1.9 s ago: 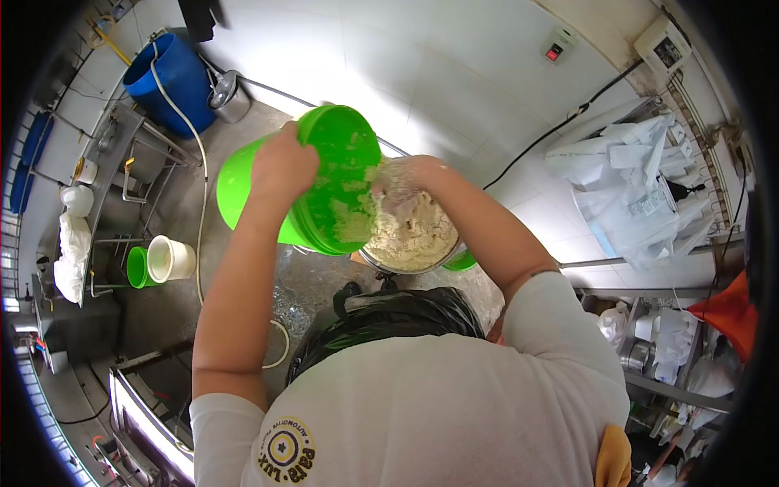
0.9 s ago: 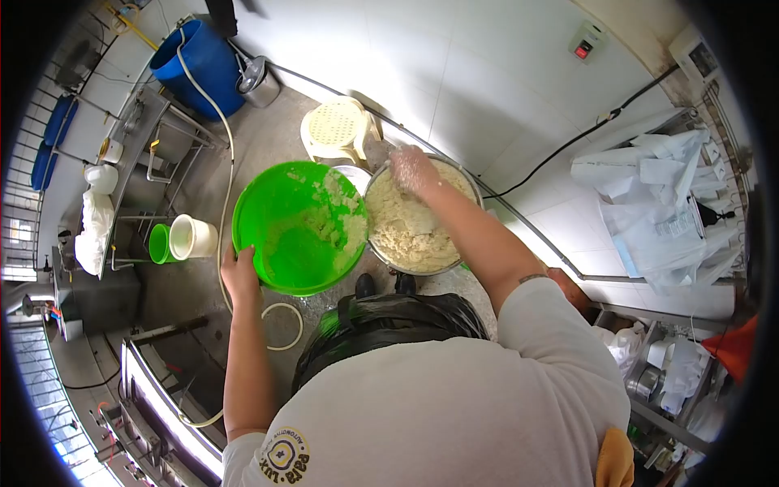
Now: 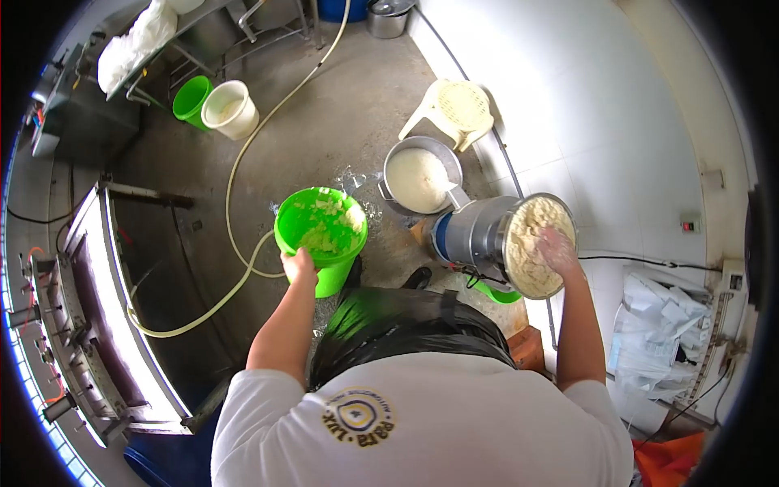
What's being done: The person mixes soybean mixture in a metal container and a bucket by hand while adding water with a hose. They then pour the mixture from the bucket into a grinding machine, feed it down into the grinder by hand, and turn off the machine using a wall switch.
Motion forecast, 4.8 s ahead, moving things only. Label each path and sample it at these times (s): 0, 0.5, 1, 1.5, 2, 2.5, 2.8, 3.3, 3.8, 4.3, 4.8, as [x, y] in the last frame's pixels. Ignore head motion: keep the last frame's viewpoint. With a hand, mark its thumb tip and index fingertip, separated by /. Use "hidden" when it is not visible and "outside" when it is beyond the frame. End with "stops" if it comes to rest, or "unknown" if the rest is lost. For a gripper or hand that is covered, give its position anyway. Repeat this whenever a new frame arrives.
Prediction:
green plastic bucket: [321, 236] [345, 231] stops
pale yellow water hose: [183, 329] [183, 329] [174, 330] [175, 300] [440, 156] [585, 276] [588, 257] [555, 191] [557, 184] [554, 190] [551, 190]
left hand: [304, 247]/[289, 245] [222, 270]/[217, 293] [147, 315]/[155, 327] [160, 281]/[165, 277] [430, 136]/[423, 114] [536, 267]/[535, 255] [537, 251]/[539, 241] [547, 191]/[541, 178] [540, 183]/[535, 169] [537, 187]/[533, 173] [534, 188]/[528, 174]
right hand: [537, 242]/[540, 231] [547, 267]/[555, 261] [558, 266]/[564, 262] [548, 251]/[555, 242] [547, 259]/[553, 249] [536, 253]/[541, 237] [526, 246]/[529, 241] [530, 263]/[544, 234] [526, 253]/[526, 248] [525, 246]/[536, 219] [525, 247]/[528, 231]

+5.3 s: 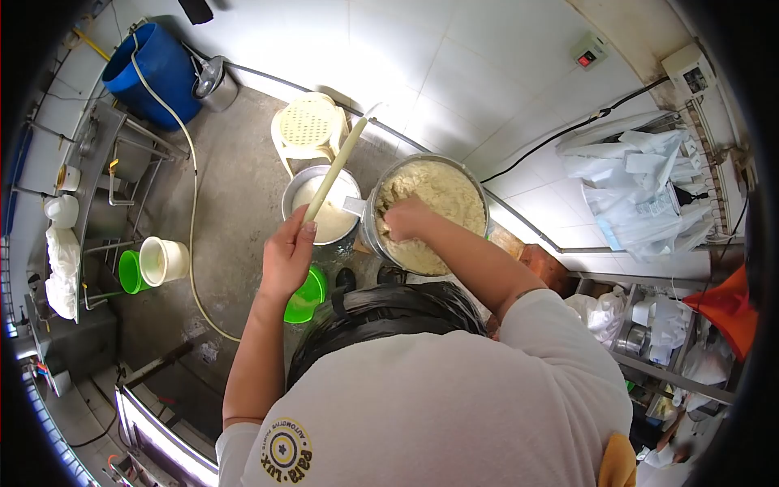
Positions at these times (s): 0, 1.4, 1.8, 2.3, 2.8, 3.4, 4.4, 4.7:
pale yellow water hose: [301, 231] [277, 240] [288, 242] [289, 246] [296, 242] [294, 236] [314, 262] [312, 256]
left hand: [311, 225]/[307, 208] [282, 240]/[283, 227] [293, 237]/[290, 223] [297, 241]/[294, 226] [301, 240]/[297, 224] [298, 237]/[296, 222] [322, 263]/[324, 252] [319, 260]/[324, 247]
right hand: [398, 234]/[396, 223] [402, 238]/[401, 222] [414, 255]/[403, 231] [413, 241]/[417, 234] [433, 263]/[424, 218] [415, 233]/[425, 199] [429, 232]/[433, 190] [414, 222]/[422, 200]

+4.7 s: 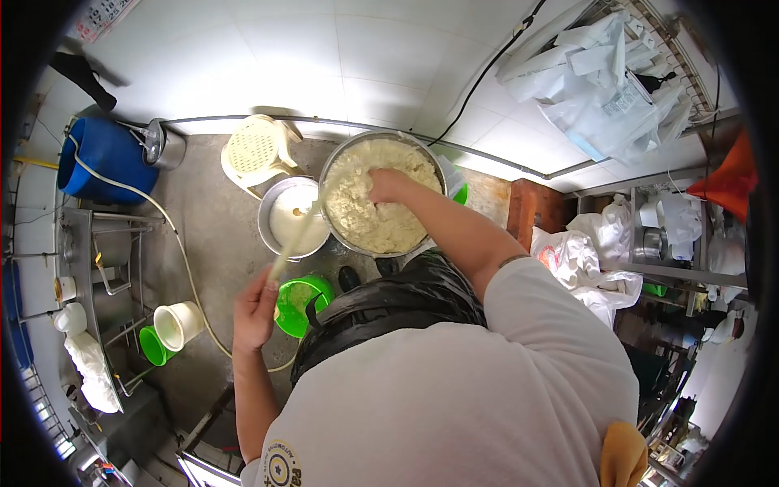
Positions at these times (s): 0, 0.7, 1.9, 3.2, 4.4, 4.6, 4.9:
pale yellow water hose: [269, 282] [254, 264] [288, 208] [304, 173] [299, 175] [294, 177] [305, 179]
left hand: [275, 284]/[279, 269] [262, 263]/[263, 250] [296, 209]/[297, 207] [315, 174]/[295, 179] [314, 177]/[289, 178] [309, 192]/[295, 182] [316, 179]/[304, 180]
right hand: [371, 207]/[374, 182] [380, 208]/[383, 180] [388, 243]/[376, 217] [452, 201]/[452, 204] [457, 208]/[459, 204] [476, 203]/[475, 202] [436, 189]/[436, 174]

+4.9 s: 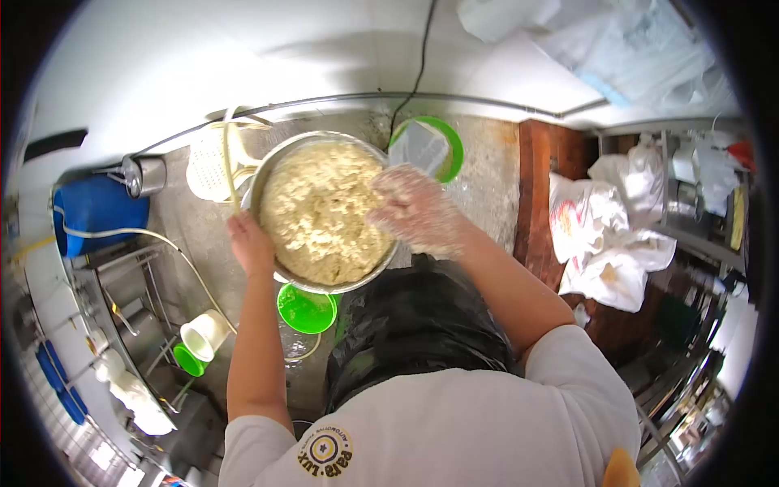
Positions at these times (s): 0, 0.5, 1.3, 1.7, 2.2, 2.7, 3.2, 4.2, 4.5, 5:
pale yellow water hose: [237, 217] [213, 303] [198, 343] [225, 457] [340, 432] [308, 416] [285, 402] [293, 408] [276, 428] outside
left hand: [246, 216]/[239, 215] [205, 309]/[207, 300] [189, 351]/[199, 352] [227, 450]/[234, 452] [340, 433]/[346, 436] [305, 419]/[314, 419] [281, 407]/[289, 406] [291, 415]/[295, 415] [274, 431]/[281, 432] outside
right hand: [376, 212]/[379, 183] [339, 233]/[334, 182] [313, 271]/[289, 219] [332, 257]/[304, 212] [319, 261]/[311, 218] [341, 254]/[308, 216] [334, 286]/[330, 247] [326, 273]/[323, 242] [330, 269]/[327, 232] [349, 234]/[337, 197]

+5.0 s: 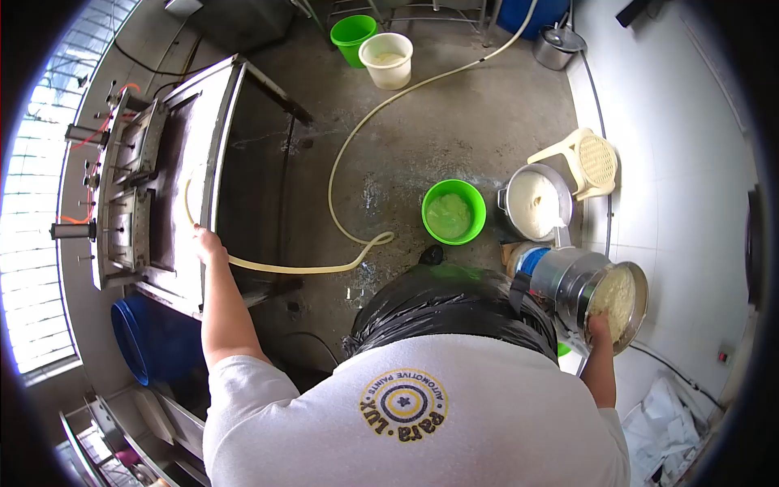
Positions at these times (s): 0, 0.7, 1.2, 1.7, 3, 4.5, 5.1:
green plastic bucket: [453, 212] [453, 212] [453, 212] [459, 214] [674, 291] [677, 256] [676, 285]
pale yellow water hose: [202, 236] [217, 166] [506, 257] stops
left hand: [196, 222]/[204, 231] [198, 199]/[196, 213] [339, 176]/[322, 170] [441, 218]/[438, 223] [695, 311]/[700, 292] [690, 315]/[694, 298] [667, 352]/[678, 338]
right hand: [589, 316]/[605, 307] [592, 322]/[600, 318] [606, 302]/[618, 295] [589, 311]/[596, 303] [652, 319]/[654, 311] [623, 313]/[625, 311] [589, 314]/[591, 302]

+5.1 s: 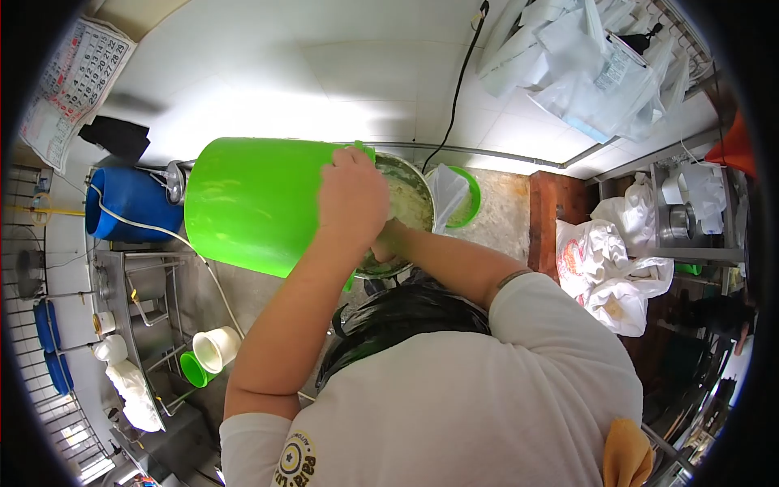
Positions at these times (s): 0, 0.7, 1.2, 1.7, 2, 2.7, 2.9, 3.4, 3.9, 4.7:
green plastic bucket: [278, 207] [279, 200] [243, 206] [247, 239] [245, 307] [283, 363] [267, 327] [237, 282] [249, 302] [287, 362]
left hand: [380, 178]/[355, 159] [392, 215]/[370, 182] [283, 160]/[259, 156] [212, 267]/[201, 265] [231, 337]/[232, 337] [293, 386]/[291, 388] [277, 360]/[276, 361] [248, 319]/[247, 320] [260, 336]/[259, 337] [295, 411]/[288, 407]
right hand: [378, 258]/[370, 243] [329, 214]/[326, 195] [352, 207]/[349, 185] [369, 256]/[374, 217] [337, 244]/[334, 216] [342, 217]/[346, 196] [356, 246]/[349, 219] [385, 261]/[380, 220] [386, 248]/[385, 238] [389, 239]/[373, 218]

